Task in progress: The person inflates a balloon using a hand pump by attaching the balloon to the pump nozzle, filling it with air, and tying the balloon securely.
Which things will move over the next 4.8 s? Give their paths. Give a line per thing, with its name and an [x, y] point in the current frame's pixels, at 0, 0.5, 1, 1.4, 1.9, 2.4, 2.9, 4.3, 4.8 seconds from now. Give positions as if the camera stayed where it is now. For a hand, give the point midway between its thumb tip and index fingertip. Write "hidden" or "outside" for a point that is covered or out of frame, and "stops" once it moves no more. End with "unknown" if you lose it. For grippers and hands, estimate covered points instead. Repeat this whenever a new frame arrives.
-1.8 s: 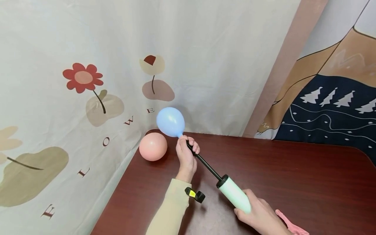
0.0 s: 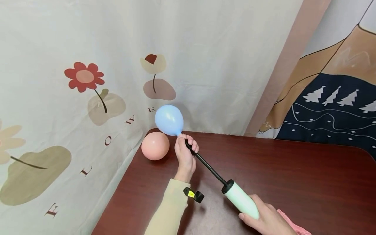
blue balloon: [169, 121] [200, 127] [189, 126] [171, 121] [195, 125] [197, 131] [192, 128] [192, 130] [206, 133]
mint green hand pump with black nozzle: [236, 195] [231, 183] [229, 184] [237, 195] [232, 186] [229, 182] [228, 184] [285, 184] [320, 190]
left hand: [181, 137] [208, 150] [199, 146] [183, 137] [205, 147] [205, 150] [198, 146] [196, 150] [202, 155]
right hand: [237, 208] [228, 194] [228, 197] [239, 208] [231, 196] [227, 193] [227, 196] [285, 193] [325, 207]

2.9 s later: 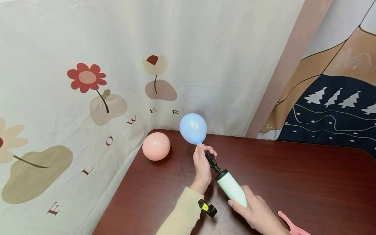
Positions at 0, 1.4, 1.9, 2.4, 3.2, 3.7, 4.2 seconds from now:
blue balloon: [193, 129] [193, 130] [207, 134] [212, 136] [216, 138] [220, 139] [227, 143]
mint green hand pump with black nozzle: [229, 185] [286, 185] [321, 192] [321, 193] [320, 194] [322, 197] [322, 197]
left hand: [198, 147] [197, 150] [203, 156] [208, 158] [212, 160] [215, 161] [221, 167]
right hand: [228, 197] [286, 194] [326, 208] unknown

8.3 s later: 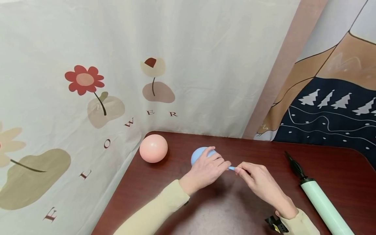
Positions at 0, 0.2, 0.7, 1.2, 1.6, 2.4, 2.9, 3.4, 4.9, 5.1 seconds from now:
blue balloon: [201, 157] [198, 156] [197, 151] [198, 152] [193, 161] [207, 197] [219, 199] [222, 185] [206, 162] [210, 163]
left hand: [221, 166] [221, 168] [215, 163] [217, 161] [222, 167] [229, 190] [227, 167] [221, 148] [229, 169] [228, 169]
right hand: [231, 174] [234, 175] [244, 180] [251, 182] [252, 177] [251, 161] [242, 161] [235, 168] [233, 176] [232, 176]

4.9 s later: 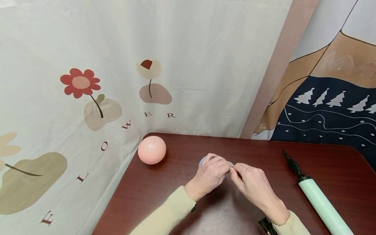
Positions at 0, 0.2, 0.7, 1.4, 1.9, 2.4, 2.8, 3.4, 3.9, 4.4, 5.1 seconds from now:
blue balloon: [203, 163] [207, 163] [222, 189] [223, 197] [219, 203] [222, 207] [223, 203] [225, 204] [225, 203] [227, 198] [230, 196]
left hand: [226, 169] [225, 169] [225, 170] [222, 171] [222, 179] [227, 187] [226, 187] [227, 184] [228, 188] [229, 183] [227, 175]
right hand: [231, 176] [230, 176] [231, 167] [223, 171] [225, 179] [230, 188] [229, 188] [228, 186] [231, 188] [232, 187] [226, 176]

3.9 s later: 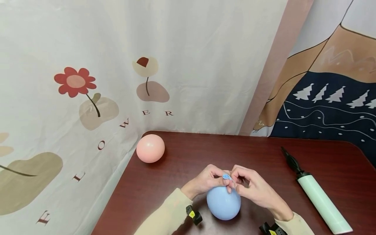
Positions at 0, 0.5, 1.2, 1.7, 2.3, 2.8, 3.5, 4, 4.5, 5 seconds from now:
blue balloon: [224, 202] [225, 197] [229, 195] [229, 192] [231, 195] [230, 188] [232, 184] [229, 189] [229, 189] [224, 188]
left hand: [227, 186] [227, 181] [225, 173] [227, 172] [229, 174] [229, 169] [233, 165] [226, 167] [228, 168] [228, 170]
right hand: [229, 187] [230, 185] [224, 174] [228, 174] [230, 176] [235, 172] [234, 166] [235, 167] [232, 166] [231, 168]

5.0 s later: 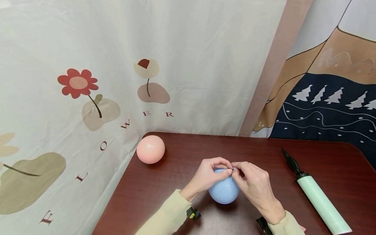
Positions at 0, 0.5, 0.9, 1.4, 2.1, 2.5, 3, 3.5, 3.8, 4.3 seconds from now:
blue balloon: [224, 188] [221, 188] [222, 188] [217, 189] [225, 185] [225, 187] [223, 187] [220, 185] [218, 181] [220, 179]

